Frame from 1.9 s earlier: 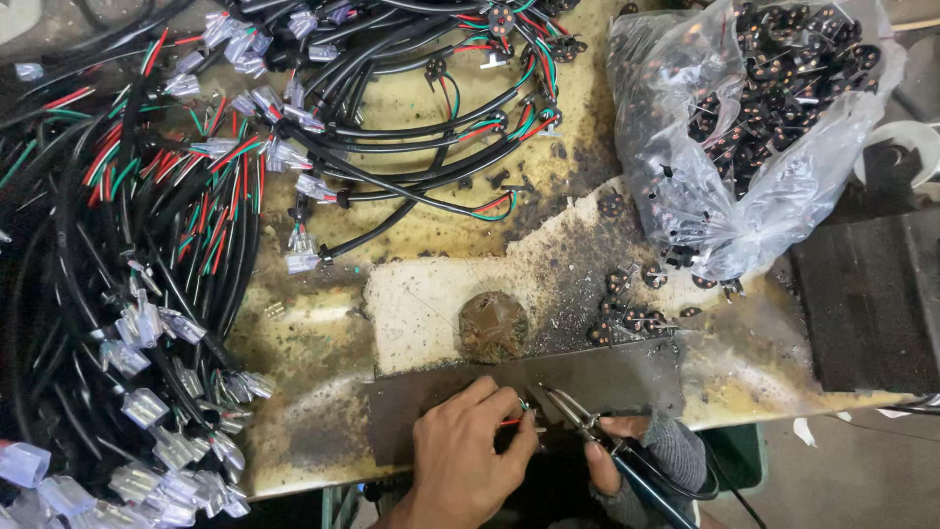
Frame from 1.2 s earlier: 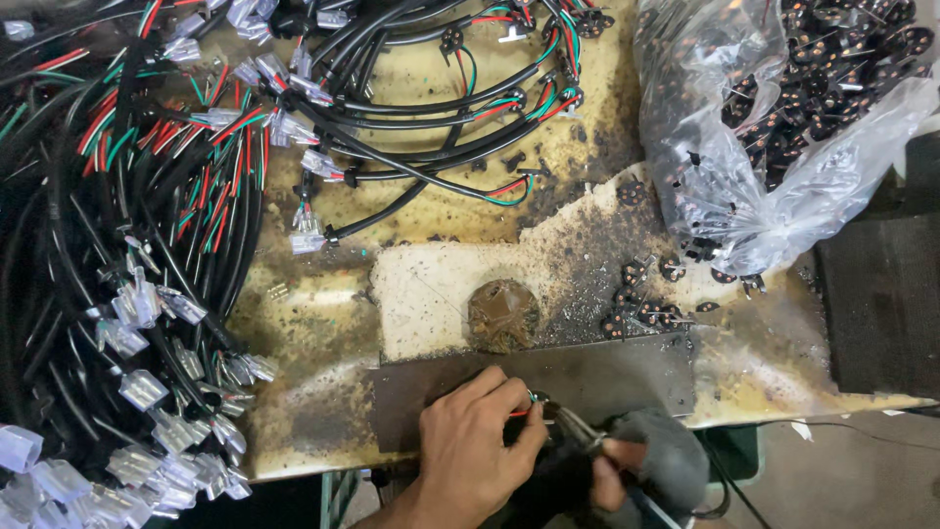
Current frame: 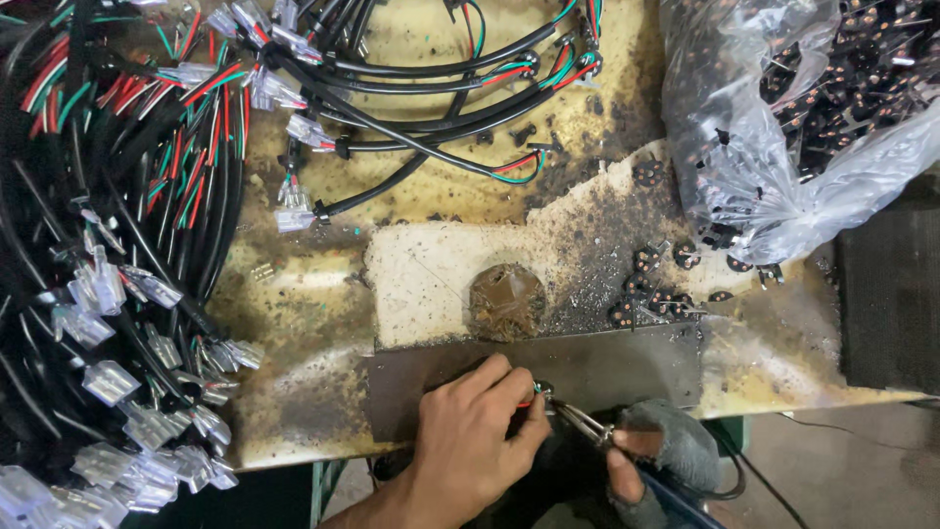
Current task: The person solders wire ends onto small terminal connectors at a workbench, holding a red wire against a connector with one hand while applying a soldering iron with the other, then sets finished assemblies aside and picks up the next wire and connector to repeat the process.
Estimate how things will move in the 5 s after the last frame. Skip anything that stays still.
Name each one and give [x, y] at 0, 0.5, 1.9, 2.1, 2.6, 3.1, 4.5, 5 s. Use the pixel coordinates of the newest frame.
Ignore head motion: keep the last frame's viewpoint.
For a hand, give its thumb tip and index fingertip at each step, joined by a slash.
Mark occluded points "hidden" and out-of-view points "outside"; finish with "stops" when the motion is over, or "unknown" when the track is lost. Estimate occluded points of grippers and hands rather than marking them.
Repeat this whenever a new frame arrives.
blue-handled soldering iron: [634, 461] [643, 465] [658, 465] [656, 464] [650, 461] [682, 366] [671, 396] [588, 431]
black cable with red and green wires: [524, 403] [526, 404] [531, 401] [530, 401] [531, 402] [531, 400] [493, 382] [485, 381]
small round black terminal connector: [545, 389] [544, 391] [546, 393] [546, 394] [546, 394] [545, 394] [506, 381] [496, 378]
left hand: [543, 403]/[521, 403] [542, 404]/[521, 403] [542, 405]/[523, 404] [542, 409]/[521, 407] [542, 408]/[523, 407] [541, 406]/[520, 409] [500, 390]/[483, 394] [493, 393]/[474, 398]
right hand: [626, 442]/[635, 420] [633, 438]/[649, 414] [643, 438]/[662, 417] [637, 448]/[652, 431] [615, 450]/[611, 461] [692, 330]/[671, 339] [632, 391]/[666, 383] [635, 365]/[606, 394]

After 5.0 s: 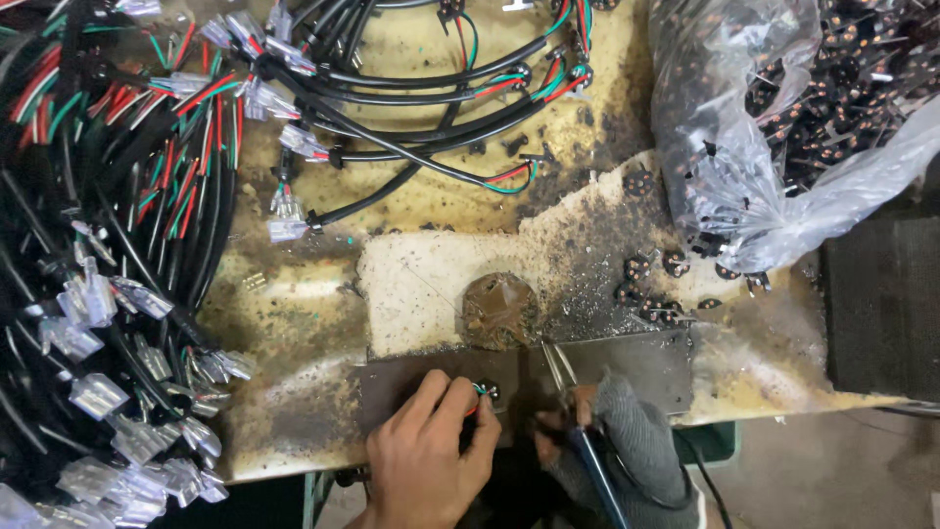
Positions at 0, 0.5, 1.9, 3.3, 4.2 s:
blue-handled soldering iron: [582, 441] [641, 409] [605, 398] [609, 398] [655, 404]
black cable with red and green wires: [477, 392] [543, 386] [500, 411] hidden hidden
small round black terminal connector: [489, 389] [555, 387] [551, 387] hidden hidden
small round black terminal connector: hidden [584, 393] [570, 383] [554, 373] [552, 379]
left hand: [486, 404]/[466, 410] [554, 394]/[535, 402] [519, 407]/[482, 380] [156, 265]/[140, 246] [505, 491]/[483, 481]
right hand: [627, 374]/[600, 403] [587, 410]/[635, 383] [575, 380]/[602, 366] [558, 382]/[612, 369] [588, 396]/[648, 376]

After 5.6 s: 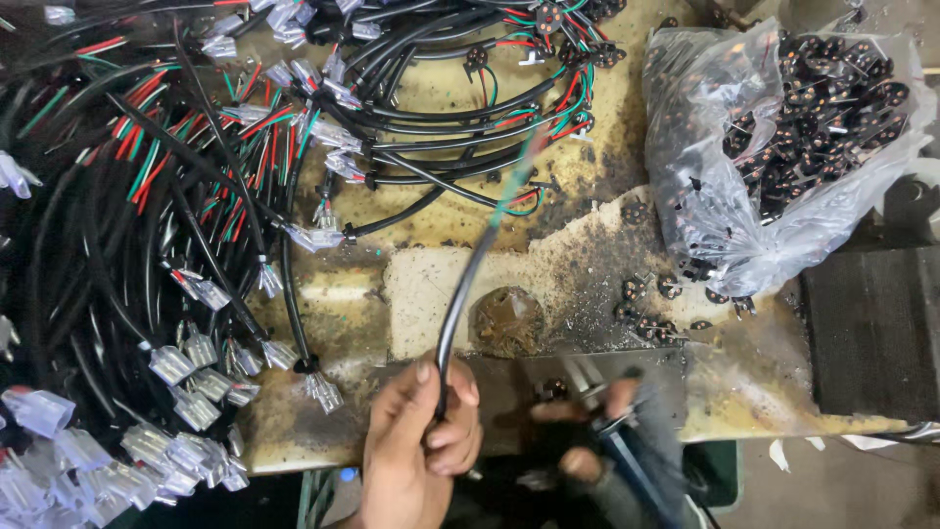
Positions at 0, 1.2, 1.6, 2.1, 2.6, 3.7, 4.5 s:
blue-handled soldering iron: [617, 436] [720, 422] [642, 431] [634, 434] [631, 437] [620, 445] [615, 492]
black cable with red and green wires: [448, 338] [557, 452] [541, 417] [539, 430] [536, 421] [512, 416] [523, 429]
left hand: [427, 372]/[469, 399] [543, 472]/[519, 475] [553, 419]/[547, 418] [543, 412]/[537, 429] [549, 422]/[539, 412] [519, 408]/[511, 402] [546, 428]/[529, 426]
right hand: [573, 447]/[622, 404] [637, 401]/[695, 395] [588, 409]/[637, 397] [584, 417]/[633, 403] [575, 422]/[629, 405] [574, 460]/[631, 402] [595, 485]/[605, 470]

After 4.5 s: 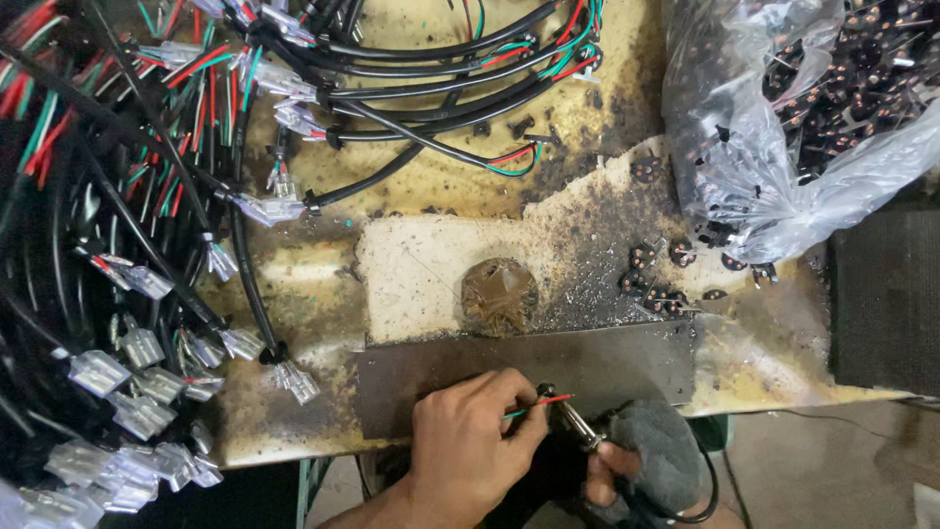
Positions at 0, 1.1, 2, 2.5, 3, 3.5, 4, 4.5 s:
blue-handled soldering iron: [614, 470] [629, 470] [644, 475] [634, 475] [626, 467] [611, 450] [646, 410] [627, 419]
right hand: [593, 460]/[605, 449] [604, 447]/[605, 453] [618, 446]/[621, 464] [620, 441]/[623, 446] [609, 436]/[619, 427] [580, 456]/[606, 440] [619, 398]/[612, 372] [628, 387]/[579, 388]

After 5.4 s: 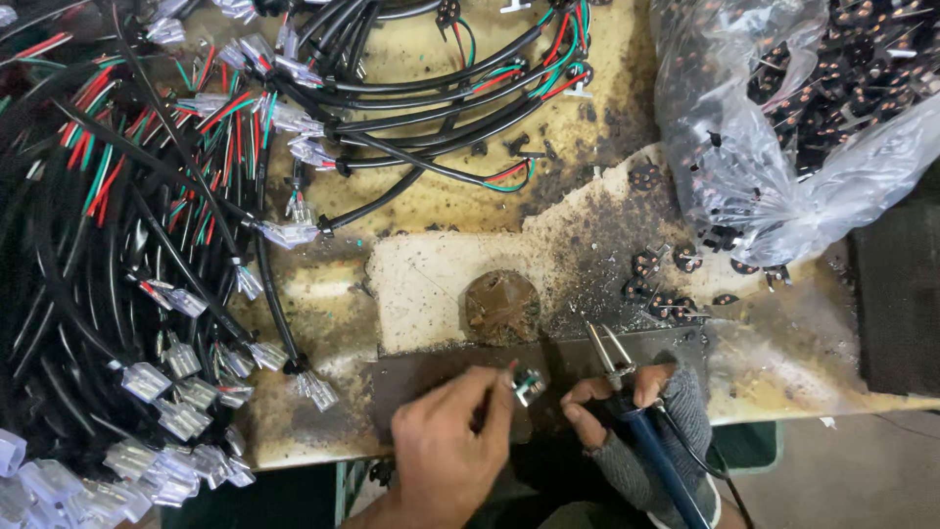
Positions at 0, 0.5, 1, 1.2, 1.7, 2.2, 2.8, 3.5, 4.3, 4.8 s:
blue-handled soldering iron: [637, 423] [634, 433] [591, 423] [595, 425] [629, 447] [640, 480] [639, 479] [634, 489] [646, 473] [646, 472]
black cable with red and green wires: [492, 400] [474, 396] [514, 425] [505, 411] [523, 402] [519, 414] hidden hidden hidden hidden
left hand: [510, 383]/[507, 381] [501, 366]/[486, 389] [540, 421]/[538, 412] [520, 417]/[515, 417] [534, 407]/[520, 409] stops
right hand: [577, 410]/[633, 392] [566, 427]/[623, 402] [604, 388]/[592, 402] [589, 399]/[581, 397] [612, 424]/[619, 418] [617, 461]/[621, 477] [604, 445]/[605, 438] [614, 463]/[616, 469] [615, 460]/[625, 442] [613, 456]/[626, 434]

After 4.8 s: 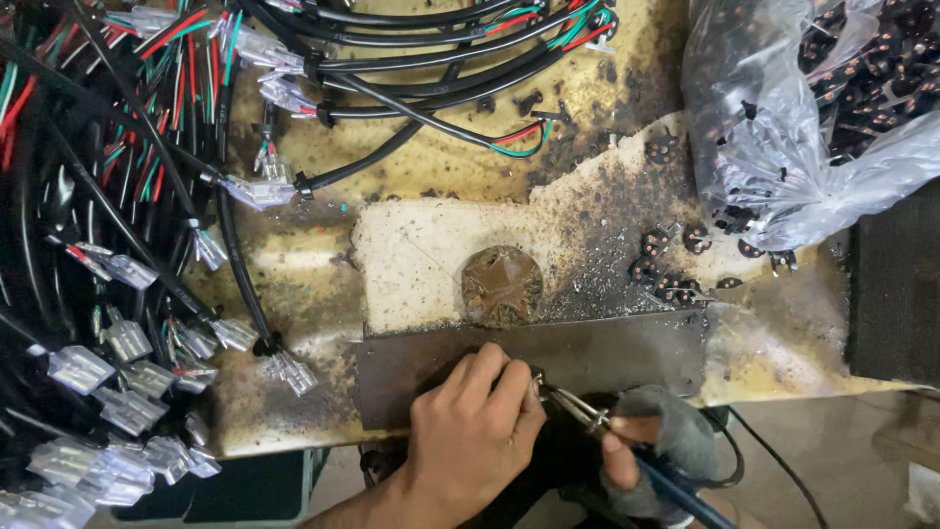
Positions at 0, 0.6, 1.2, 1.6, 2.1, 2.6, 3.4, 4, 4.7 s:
blue-handled soldering iron: [642, 456] [660, 455] [735, 297] [659, 391] [599, 400] [640, 382] [611, 377] [603, 367] [615, 363]
black cable with red and green wires: hidden hidden hidden hidden hidden hidden [467, 417] [422, 119] [422, 119]
small round black terminal connector: hidden hidden hidden hidden [630, 330] [603, 343] [566, 362] [540, 345] [546, 339]
left hand: [532, 389]/[515, 389] [533, 389]/[517, 393] [531, 390]/[515, 390] [531, 387]/[517, 386] [531, 386]/[514, 387] [541, 384]/[525, 384] [499, 422]/[479, 393] [258, 253]/[214, 266] [265, 255]/[228, 252]
right hand: [607, 439]/[623, 417] [625, 429]/[638, 414] [704, 268]/[738, 264] [683, 346]/[659, 360] [609, 395]/[602, 371] [595, 357]/[637, 337] [563, 369]/[614, 351] [551, 358]/[602, 337] [557, 351]/[603, 333]

